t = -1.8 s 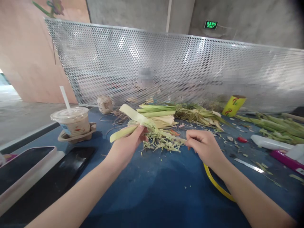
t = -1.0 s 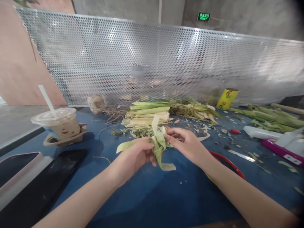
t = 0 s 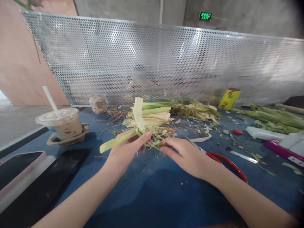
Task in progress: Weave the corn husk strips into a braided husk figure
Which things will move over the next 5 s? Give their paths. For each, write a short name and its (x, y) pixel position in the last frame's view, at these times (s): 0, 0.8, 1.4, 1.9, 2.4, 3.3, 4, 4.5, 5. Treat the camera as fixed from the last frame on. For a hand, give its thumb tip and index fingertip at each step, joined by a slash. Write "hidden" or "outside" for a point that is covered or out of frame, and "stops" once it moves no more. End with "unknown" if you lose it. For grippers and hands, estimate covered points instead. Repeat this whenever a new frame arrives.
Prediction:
braided corn husk strips: (143, 132) (153, 138) (155, 136) (154, 137) (152, 136) (173, 161) (157, 144) (154, 142) (161, 139)
left hand: (152, 134)/(149, 143) (155, 136)/(157, 139) unknown
right hand: (161, 153)/(160, 153) (162, 148)/(159, 138) (167, 145)/(163, 148) (163, 146)/(165, 151) (167, 149)/(169, 155) (168, 140)/(175, 141) (170, 147)/(171, 149) (171, 149)/(174, 152) (170, 144)/(171, 145)

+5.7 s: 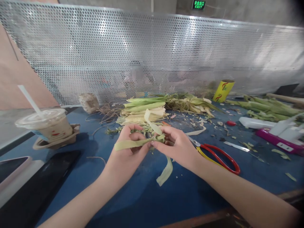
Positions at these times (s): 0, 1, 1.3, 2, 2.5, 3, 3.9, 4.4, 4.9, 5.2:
braided corn husk strips: (156, 137) (155, 143) (159, 146) (144, 136) (140, 135) (141, 137) (138, 136) (150, 148) (152, 137) (154, 136)
left hand: (153, 142)/(143, 133) (158, 147)/(158, 146) (163, 149)/(161, 150) (148, 133)/(147, 139) (151, 138)/(149, 137) (151, 138)/(151, 136) (146, 137)/(138, 144) (153, 153)/(136, 133) (145, 135)/(145, 146) (147, 138)/(148, 150)
right hand: (153, 143)/(155, 142) (155, 139)/(153, 139) (159, 135)/(158, 135) (157, 141)/(160, 144) (148, 160)/(159, 155) (145, 162)/(151, 166) (153, 156)/(162, 169) (149, 157)/(149, 145) (154, 142)/(152, 139) (153, 143)/(154, 143)

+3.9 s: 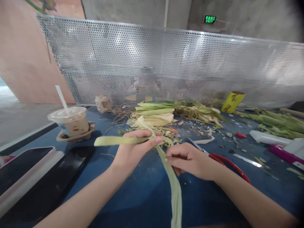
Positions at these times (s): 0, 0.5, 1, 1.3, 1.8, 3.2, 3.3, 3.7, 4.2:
braided corn husk strips: (154, 137) (164, 150) (166, 139) (168, 139) (166, 138) (159, 133) (160, 135) (166, 141) (168, 142)
left hand: (162, 139)/(155, 144) (166, 155)/(152, 134) (160, 137)/(159, 147) (163, 140)/(161, 151) (155, 131)/(158, 143) (159, 133)/(158, 134) (157, 130)/(159, 134) (165, 137)/(168, 132) (166, 138)/(170, 135)
right hand: (168, 157)/(175, 170) (163, 157)/(163, 147) (168, 144)/(166, 142) (168, 145)/(168, 146) (169, 145)/(166, 144) (174, 140)/(179, 135) (172, 142)/(173, 136) (163, 148)/(162, 144) (167, 145)/(170, 149)

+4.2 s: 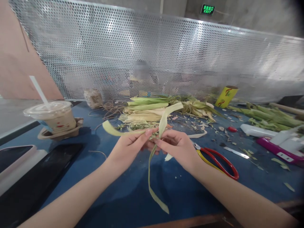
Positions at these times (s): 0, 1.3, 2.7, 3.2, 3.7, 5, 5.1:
left hand: (155, 134)/(160, 130) (165, 147)/(165, 149) (159, 148)/(155, 124) (160, 150)/(161, 134) (165, 148)/(165, 147) (154, 132)/(158, 121) (154, 133)/(158, 121)
right hand: (155, 142)/(159, 146) (160, 136)/(156, 137) (154, 146)/(159, 143) (157, 136)/(157, 139) (158, 140)/(158, 142) (152, 147)/(149, 146) (153, 143)/(153, 148)

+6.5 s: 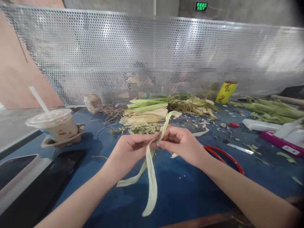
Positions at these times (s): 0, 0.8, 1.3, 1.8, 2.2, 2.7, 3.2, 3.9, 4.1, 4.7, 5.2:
left hand: (158, 144)/(160, 134) (160, 149)/(156, 128) (159, 142)/(162, 129) (161, 143)/(158, 126) (161, 147)/(166, 146) (156, 142)/(157, 147) (157, 139)/(159, 130) (162, 150)/(148, 124) (163, 149)/(155, 130) (158, 142)/(162, 142) (161, 146)/(163, 139)
right hand: (157, 145)/(161, 145) (158, 143)/(160, 143) (159, 137)/(161, 149) (159, 139)/(153, 147) (161, 140)/(160, 137) (160, 144)/(157, 139) (157, 145)/(153, 141) (156, 147)/(159, 146) (157, 142)/(162, 145) (159, 137)/(163, 144) (159, 136)/(159, 137)

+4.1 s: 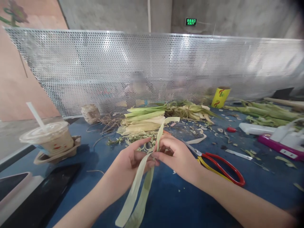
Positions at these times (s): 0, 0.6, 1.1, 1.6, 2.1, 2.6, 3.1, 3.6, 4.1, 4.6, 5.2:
braided corn husk strips: (153, 153) (155, 150) (154, 153) (147, 148) (149, 150) (152, 151) (148, 150) (150, 158) (156, 163) (152, 156) (151, 161)
left hand: (159, 161)/(152, 140) (154, 154)/(159, 154) (157, 158)/(159, 150) (149, 148)/(150, 147) (150, 151)/(149, 146) (156, 157)/(152, 148) (148, 153)/(146, 147) (155, 164)/(155, 160) (162, 173)/(165, 176) (155, 157)/(154, 166) (160, 166)/(160, 171)
right hand: (153, 154)/(158, 157) (154, 149)/(159, 156) (155, 148)/(155, 148) (157, 165)/(147, 160) (155, 157)/(157, 159) (156, 151)/(163, 153) (158, 149)/(156, 147) (159, 158)/(150, 159) (156, 158)/(157, 154) (165, 157)/(162, 154) (156, 165)/(152, 156)

